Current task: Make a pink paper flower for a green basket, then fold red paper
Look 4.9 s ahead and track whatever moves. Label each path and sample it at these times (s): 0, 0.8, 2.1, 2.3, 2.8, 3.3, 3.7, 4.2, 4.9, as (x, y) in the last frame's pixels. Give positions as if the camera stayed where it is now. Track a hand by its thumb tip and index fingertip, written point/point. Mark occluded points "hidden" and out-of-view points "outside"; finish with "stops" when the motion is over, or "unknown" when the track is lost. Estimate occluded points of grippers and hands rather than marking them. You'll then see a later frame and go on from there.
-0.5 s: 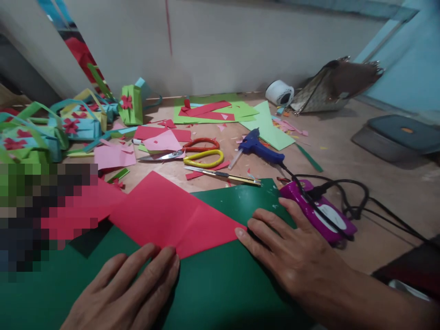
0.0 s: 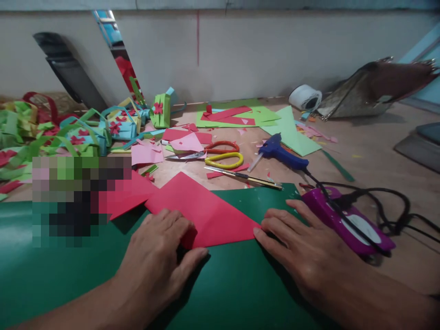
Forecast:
red paper sheet: (196, 213) (193, 211) (196, 229) (206, 233) (211, 231) (209, 230) (209, 227) (211, 227) (216, 246)
left hand: (201, 243)/(190, 242) (181, 273)/(190, 252) (195, 263)/(213, 242) (201, 328)/(204, 259) (204, 283)/(208, 284) (226, 304)/(230, 288) (223, 300)/(223, 305) (214, 286)/(227, 280) (193, 323)/(218, 293)
right hand: (272, 240)/(256, 239) (254, 250)/(246, 247) (227, 268)/(218, 253) (241, 252)/(231, 242) (238, 274)/(229, 276) (248, 290)/(232, 278) (241, 271)/(234, 275) (251, 266)/(234, 253) (252, 280)/(235, 261)

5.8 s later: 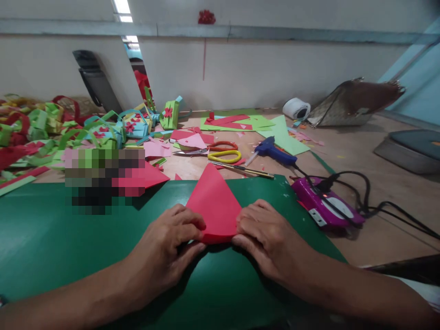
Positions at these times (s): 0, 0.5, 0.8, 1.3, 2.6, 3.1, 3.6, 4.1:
red paper sheet: (214, 207) (215, 204) (215, 201) (215, 200) (223, 197) (222, 197) (218, 198) (218, 201)
left hand: (203, 239)/(205, 247) (207, 231)/(209, 239) (205, 222)/(204, 232) (203, 214)/(197, 226) (214, 203)/(208, 216) (211, 199)/(204, 215) (196, 214)/(200, 219) (196, 211)/(202, 220)
right hand: (232, 232)/(245, 247) (237, 233)/(235, 239) (241, 224)/(241, 236) (238, 209)/(250, 222) (261, 210)/(250, 188) (260, 210)/(247, 204) (261, 210)/(249, 200) (250, 222)/(242, 227)

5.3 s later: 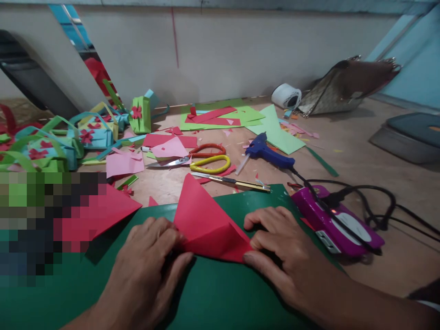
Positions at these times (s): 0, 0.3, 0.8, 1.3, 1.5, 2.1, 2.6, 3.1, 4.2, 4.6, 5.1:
red paper sheet: (206, 224) (209, 242) (203, 228) (204, 228) (204, 227) (204, 226) (203, 225) (203, 224) (201, 226) (200, 229) (193, 224)
left hand: (185, 251)/(184, 256) (185, 264)/(197, 266) (186, 256)/(186, 265) (192, 242)/(187, 262) (192, 243)/(187, 263) (193, 237)/(189, 254) (194, 235)/(188, 251) (194, 234)/(188, 249) (176, 278)/(202, 263) (195, 298)/(203, 280) outside/(201, 274)
right hand: (248, 245)/(258, 260) (248, 270)/(233, 274) (242, 245)/(255, 264) (240, 238)/(253, 257) (241, 236)/(253, 254) (242, 234)/(256, 254) (243, 232)/(254, 251) (244, 231)/(253, 248) (281, 265)/(251, 246) (266, 268)/(236, 246) (230, 240)/(207, 228)

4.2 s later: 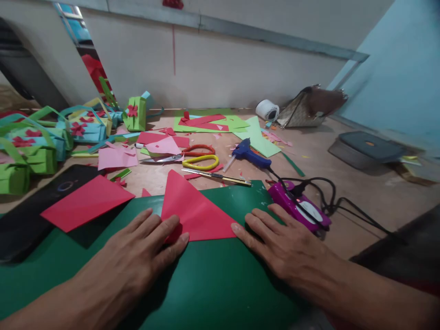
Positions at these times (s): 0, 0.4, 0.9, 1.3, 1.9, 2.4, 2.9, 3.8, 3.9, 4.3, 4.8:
red paper sheet: (192, 212) (192, 212) (185, 210) (186, 212) (196, 215) (197, 212) (202, 212) (207, 239) (208, 238) (203, 237) (206, 242)
left hand: (170, 250)/(192, 241) (186, 267)/(193, 256) (186, 302)/(191, 251) (174, 308)/(183, 257) (184, 298)/(190, 248) (201, 281)/(205, 246) (198, 235)/(195, 208) (205, 320)/(216, 268) outside/(220, 269) outside/(221, 267) (172, 267)/(201, 253)
right hand: (258, 243)/(234, 229) (245, 238)/(222, 225) (217, 225)/(197, 215) (220, 209)/(204, 202) (267, 213)/(246, 213) (269, 217)/(257, 234) (267, 221)/(247, 211) (260, 219)/(245, 222) (259, 217)/(244, 218) (239, 317)/(215, 250) (258, 235)/(241, 224)

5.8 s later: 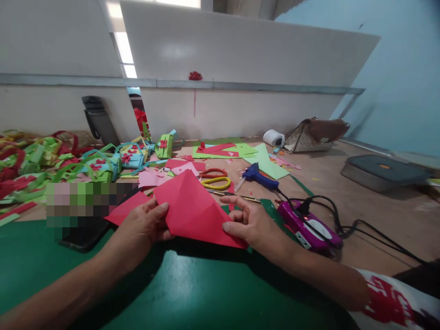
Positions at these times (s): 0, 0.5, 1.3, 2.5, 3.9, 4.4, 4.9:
red paper sheet: (196, 209) (198, 212) (194, 196) (226, 243) (217, 244) (224, 234) (224, 232)
left hand: (173, 205)/(171, 199) (197, 229)/(193, 203) (177, 199)/(172, 191) (196, 297)/(201, 240) (195, 288)/(212, 254) (199, 241)/(193, 209) (195, 259)/(188, 217)
right hand: (221, 227)/(217, 202) (220, 230)/(215, 197) (221, 210)/(216, 209) (241, 230)/(229, 219) (239, 288)/(229, 258) (212, 277)/(208, 255) (235, 269)/(218, 261)

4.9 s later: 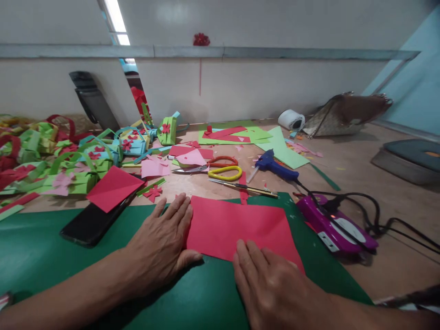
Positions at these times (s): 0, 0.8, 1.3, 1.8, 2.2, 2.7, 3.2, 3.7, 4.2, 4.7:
red paper sheet: (237, 231) (222, 229) (212, 235) (209, 217) (214, 233) (214, 234) (190, 187) (184, 191) (191, 200) (219, 206)
left hand: (205, 259)/(196, 211) (178, 248)/(197, 239) (165, 249)/(186, 233) (198, 222)/(201, 219) (216, 215)/(214, 209) (222, 222)/(211, 213) (191, 183)/(189, 171) (167, 175)/(173, 165) (176, 183)/(181, 177) (202, 244)/(216, 224)
right hand: (251, 274)/(231, 262) (251, 273)/(237, 251) (255, 265)/(243, 256) (245, 229)/(233, 209) (244, 228)/(246, 240) (250, 241)/(227, 230) (236, 238)/(222, 212) (241, 259)/(219, 226) (236, 229)/(233, 241) (241, 210)/(246, 221)

